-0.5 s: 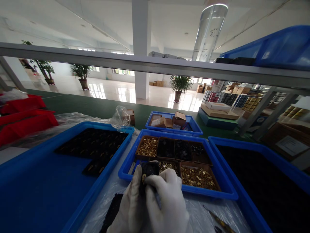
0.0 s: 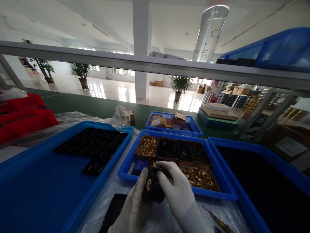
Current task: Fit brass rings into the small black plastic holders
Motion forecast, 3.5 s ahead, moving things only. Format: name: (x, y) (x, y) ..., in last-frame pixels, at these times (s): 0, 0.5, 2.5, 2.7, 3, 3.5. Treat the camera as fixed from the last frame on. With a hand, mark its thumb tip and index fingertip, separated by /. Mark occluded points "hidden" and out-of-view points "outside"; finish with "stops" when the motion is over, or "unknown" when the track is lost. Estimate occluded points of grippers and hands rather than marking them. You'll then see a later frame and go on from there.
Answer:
black plastic holder with brass rings: (153, 185) (155, 187) hidden (41, 195) hidden hidden
right hand: (161, 173)/(155, 165) (163, 176)/(156, 170) (169, 162)/(167, 161) (166, 164)/(163, 165) (163, 167)/(160, 169) (160, 173)/(156, 175)

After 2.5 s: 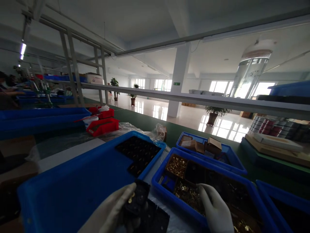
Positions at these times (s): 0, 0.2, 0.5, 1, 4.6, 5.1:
black plastic holder: (160, 222) (160, 222) (160, 222) (160, 222) hidden (196, 216)
right hand: (199, 188)/(196, 187) (196, 188)/(192, 189) (192, 190)/(188, 192) (188, 194)/(184, 196) (241, 199)/(245, 195) (232, 189)/(232, 190)

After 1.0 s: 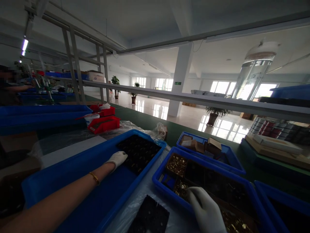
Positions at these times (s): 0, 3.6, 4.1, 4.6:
black plastic holder: (160, 219) hidden (196, 214) (194, 205)
right hand: (188, 193)/(184, 194) (240, 199)/(243, 195) (231, 189)/(231, 190) (206, 207)/(203, 210)

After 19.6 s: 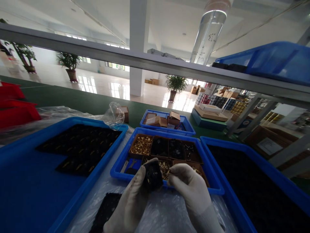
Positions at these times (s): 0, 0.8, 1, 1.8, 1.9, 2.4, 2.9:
right hand: (169, 176)/(169, 173) (162, 189)/(160, 193) (162, 190)/(161, 194) (165, 191)/(163, 196) (164, 192)/(162, 196) (164, 191)/(162, 196) (163, 190)/(161, 193)

